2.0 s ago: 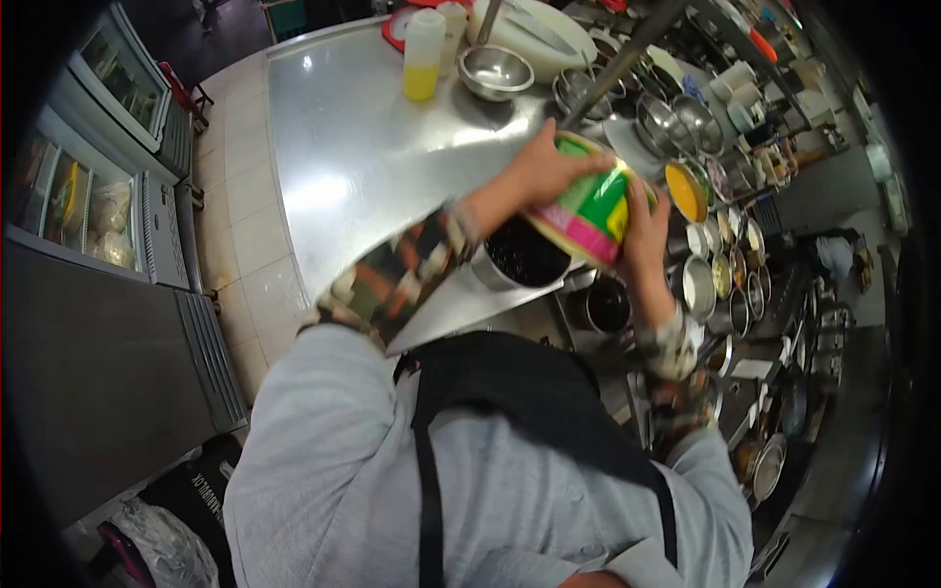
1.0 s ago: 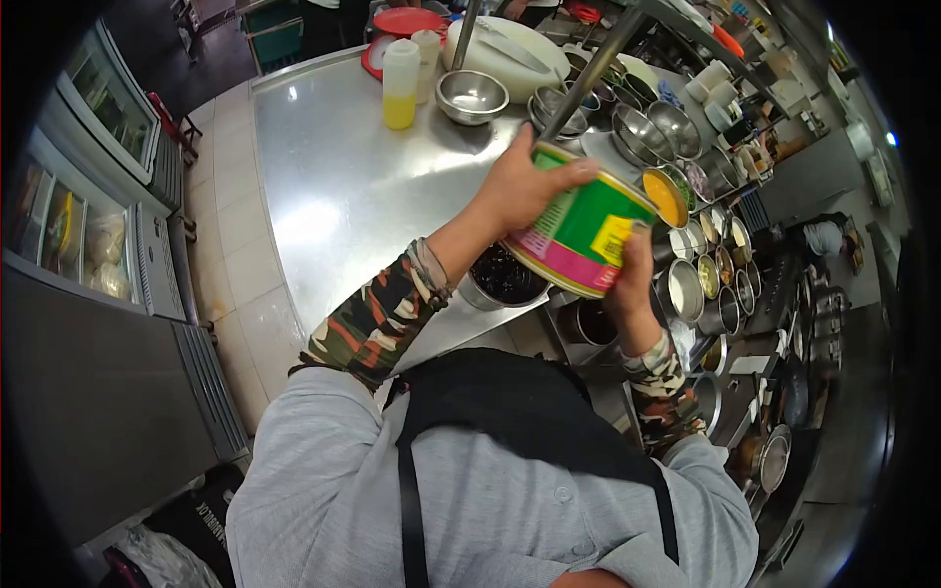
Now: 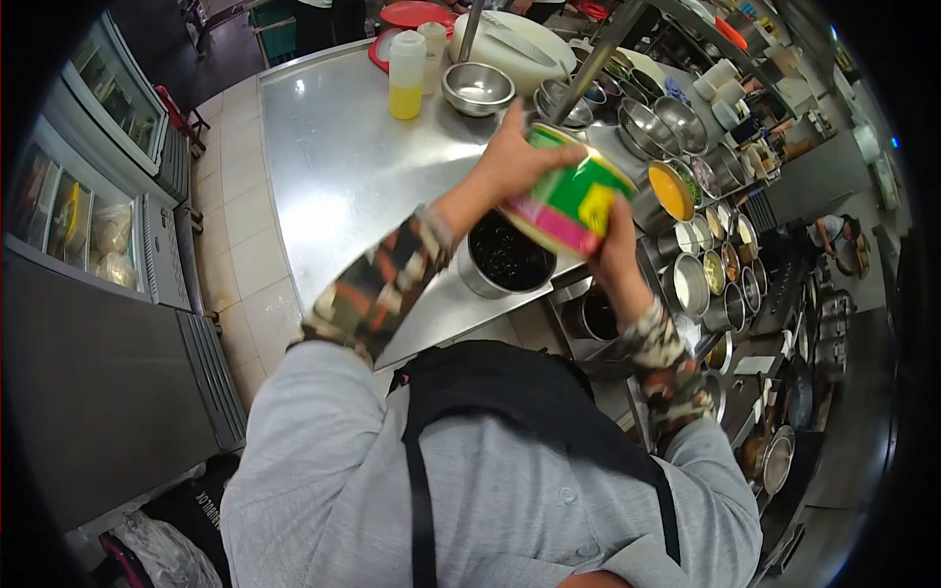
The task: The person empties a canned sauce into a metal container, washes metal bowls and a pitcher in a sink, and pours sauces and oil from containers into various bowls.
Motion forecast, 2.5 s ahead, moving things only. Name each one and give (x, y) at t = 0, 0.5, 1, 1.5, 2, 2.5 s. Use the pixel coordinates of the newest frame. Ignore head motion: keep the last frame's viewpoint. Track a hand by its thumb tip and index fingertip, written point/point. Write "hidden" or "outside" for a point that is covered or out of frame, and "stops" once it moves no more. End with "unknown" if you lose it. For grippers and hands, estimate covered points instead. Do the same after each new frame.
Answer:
large green and pink sauce can: (570, 196) (587, 207) (581, 203) (560, 194) (574, 170) (562, 194)
left hand: (574, 155)/(510, 104) (616, 191)/(542, 91) (597, 166)/(526, 96) (575, 121)/(529, 120) (586, 98)/(576, 122) (573, 117)/(574, 145)
right hand: (615, 202)/(605, 180) (637, 211)/(619, 184) (631, 206)/(615, 191) (610, 170)/(577, 174) (608, 182)/(621, 152) (607, 191)/(605, 174)

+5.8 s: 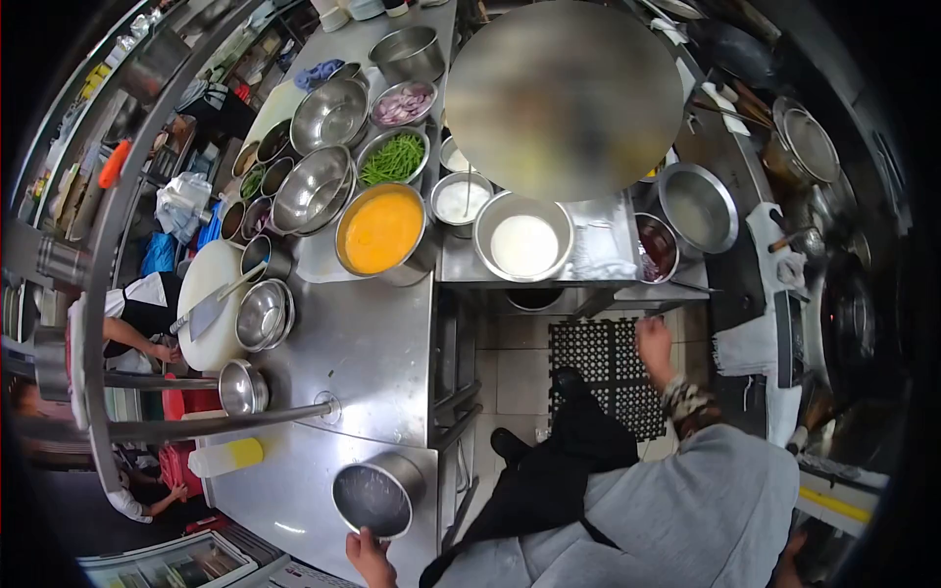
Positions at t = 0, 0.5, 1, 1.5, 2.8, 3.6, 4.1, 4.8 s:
steel container of dark sauce: (376, 497) (370, 415) (365, 395) (380, 406) stops
sauce-stained steel container: hidden (584, 153) (607, 166) (301, 500) (298, 507) (293, 489) (284, 507) (300, 490)
metal spoon: hidden (596, 167) (653, 186) (383, 392) (318, 429) (333, 424) (342, 421) (358, 368)
left hand: (363, 529)/(367, 538) (370, 451)/(378, 450) (356, 427)/(352, 442) (298, 430)/(293, 440) (282, 430)/(278, 427) (317, 417)/(317, 417) (296, 426)/(296, 428) (306, 418)/(307, 418)
right hand: (638, 321)/(636, 330) (597, 156)/(600, 163) (658, 153)/(663, 169) (358, 389)/(389, 390) (341, 418)/(314, 416) (395, 381)/(371, 365) (377, 409)/(349, 414) (378, 364)/(367, 358)

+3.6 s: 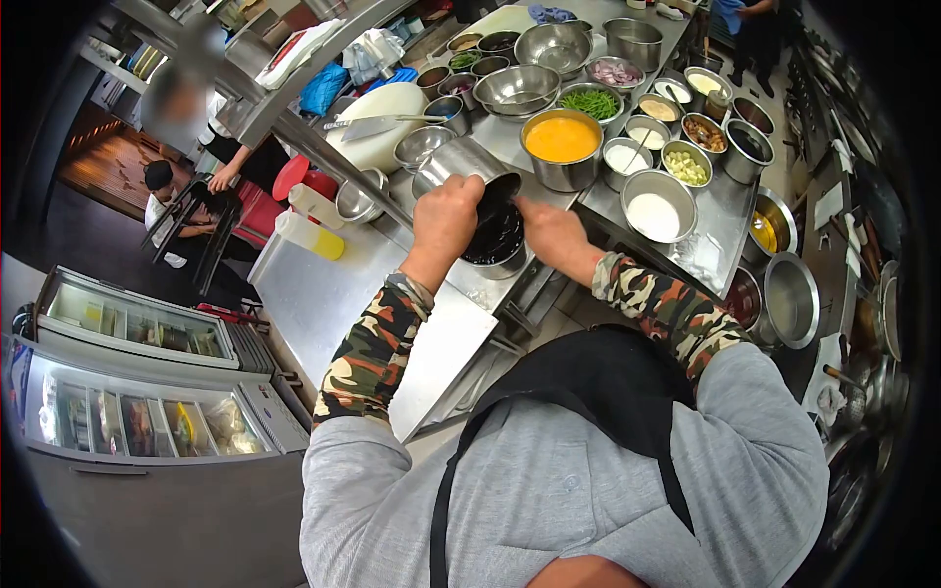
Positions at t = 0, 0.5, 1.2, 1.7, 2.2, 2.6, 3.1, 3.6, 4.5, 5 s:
sauce-stained steel container: (466, 179) (454, 178) (466, 180) (458, 179) (465, 188) (444, 189) (458, 191) (463, 179) (462, 185) (467, 192)
metal spoon: (472, 211) (479, 214) (509, 194) (504, 219) (483, 210) (452, 208) (475, 201) (495, 218) (506, 219) (494, 188)
left hand: (467, 196)/(469, 195) (448, 191)/(450, 190) (459, 192)/(461, 190) (452, 184)/(452, 183) (437, 185)/(436, 183) (406, 187)/(400, 187) (433, 185)/(429, 185) (442, 183)/(440, 184) (445, 186)/(441, 185) (440, 182)/(434, 180)
right hand: (529, 219)/(519, 199) (511, 219)/(491, 208) (528, 197)/(520, 192) (542, 230)/(532, 227) (497, 208)/(489, 216) (484, 220)/(477, 214) (502, 190)/(497, 187) (535, 222)/(526, 219) (554, 227)/(544, 223) (537, 207)/(528, 201)

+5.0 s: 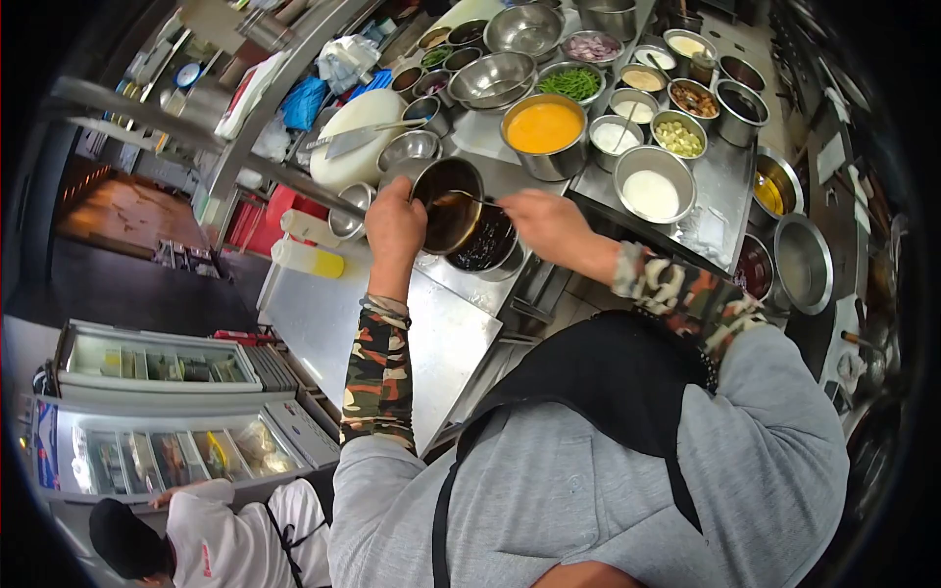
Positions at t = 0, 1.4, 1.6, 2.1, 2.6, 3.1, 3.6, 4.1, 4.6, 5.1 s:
steel container of dark sauce: (488, 244) (488, 244) (488, 244) (488, 244) (488, 244) (488, 244) (466, 233) (502, 234) (741, 208) (736, 162)
sauce-stained steel container: (443, 204) (427, 201) (432, 201) (435, 197) (419, 179) (408, 184) (383, 313) (402, 307) (456, 269) (460, 258)
metal spoon: (468, 197) (445, 205) (440, 181) (452, 196) (477, 215) (427, 204) (391, 330) (410, 314) (463, 277) (465, 265)
left hand: (413, 199)/(407, 198) (383, 206)/(375, 212) (391, 202)/(381, 210) (397, 194)/(388, 199) (388, 192)/(382, 197) (372, 212)/(370, 220) (359, 334)/(348, 335) (384, 325)/(371, 327) (437, 289)/(425, 288) (413, 306)/(423, 314)
right hand: (515, 211)/(505, 206) (485, 202)/(477, 199) (481, 188)/(476, 186) (494, 189)/(489, 187) (531, 217)/(520, 213) (456, 202)/(456, 204) (502, 241)/(515, 252) (543, 243)/(545, 252) (770, 246)/(770, 251) (752, 187)/(750, 189)

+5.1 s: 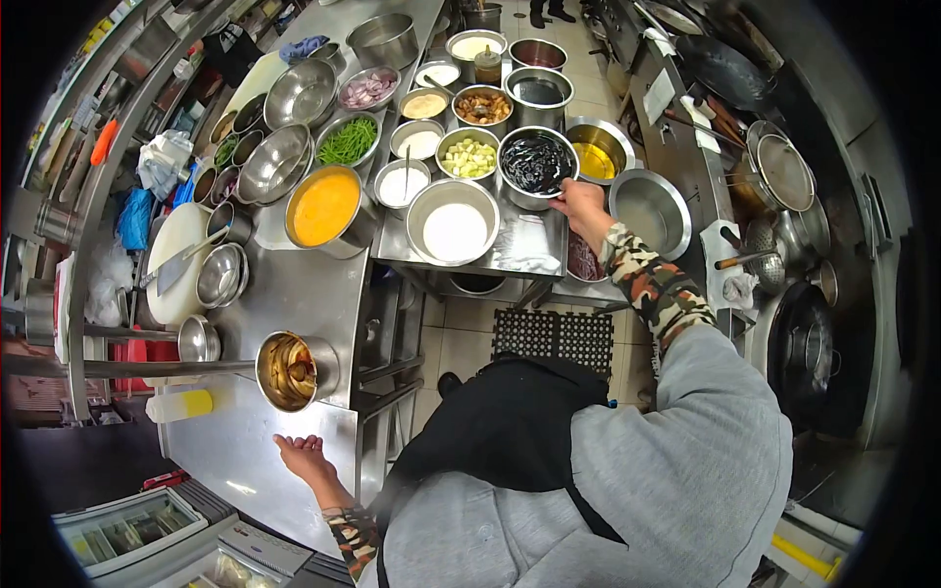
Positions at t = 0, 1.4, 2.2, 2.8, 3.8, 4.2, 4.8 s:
steel container of dark sauce: (537, 166) (529, 209) (532, 207) (536, 159) (537, 147) stops
sauce-stained steel container: (296, 370) (291, 373) (292, 373) (292, 373) (308, 355) (439, 354) (609, 484)
metal spoon: (303, 375) (299, 377) (298, 378) (298, 378) (319, 359) (441, 367) (602, 494)
left hand: (275, 435)/(289, 433) (260, 389)/(275, 393) (246, 407)/(258, 400) (255, 417)/(265, 411) (281, 368)/(285, 366) (398, 356)/(402, 357) (587, 482)/(586, 481)
right hand: (562, 183)/(561, 186) (580, 317)/(574, 322) (546, 235)/(535, 240) (547, 181)/(540, 176) (591, 369)/(584, 369) (591, 458)/(584, 456) (590, 548)/(586, 550)

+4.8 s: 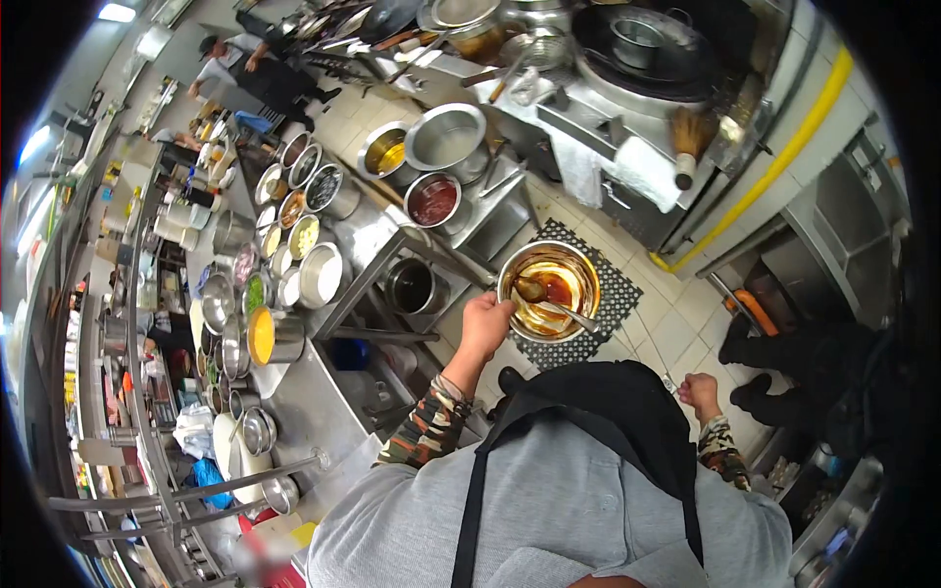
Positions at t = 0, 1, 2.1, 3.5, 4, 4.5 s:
sauce-stained steel container: (548, 291) (706, 209) (787, 270) (818, 191) (845, 180) (820, 155)
metal spoon: (556, 304) (703, 209) (788, 283) (830, 197) (836, 171) (844, 169)
left hand: (509, 306)/(513, 307) (683, 180)/(686, 186) (779, 246)/(771, 250) (822, 183)/(824, 188) (847, 165)/(842, 167) (823, 143)/(822, 152)
right hand: (686, 372)/(686, 377) (723, 345)/(721, 353) (827, 297)/(812, 309) (871, 182)/(869, 186) (839, 181)/(838, 182) (848, 168)/(846, 173)

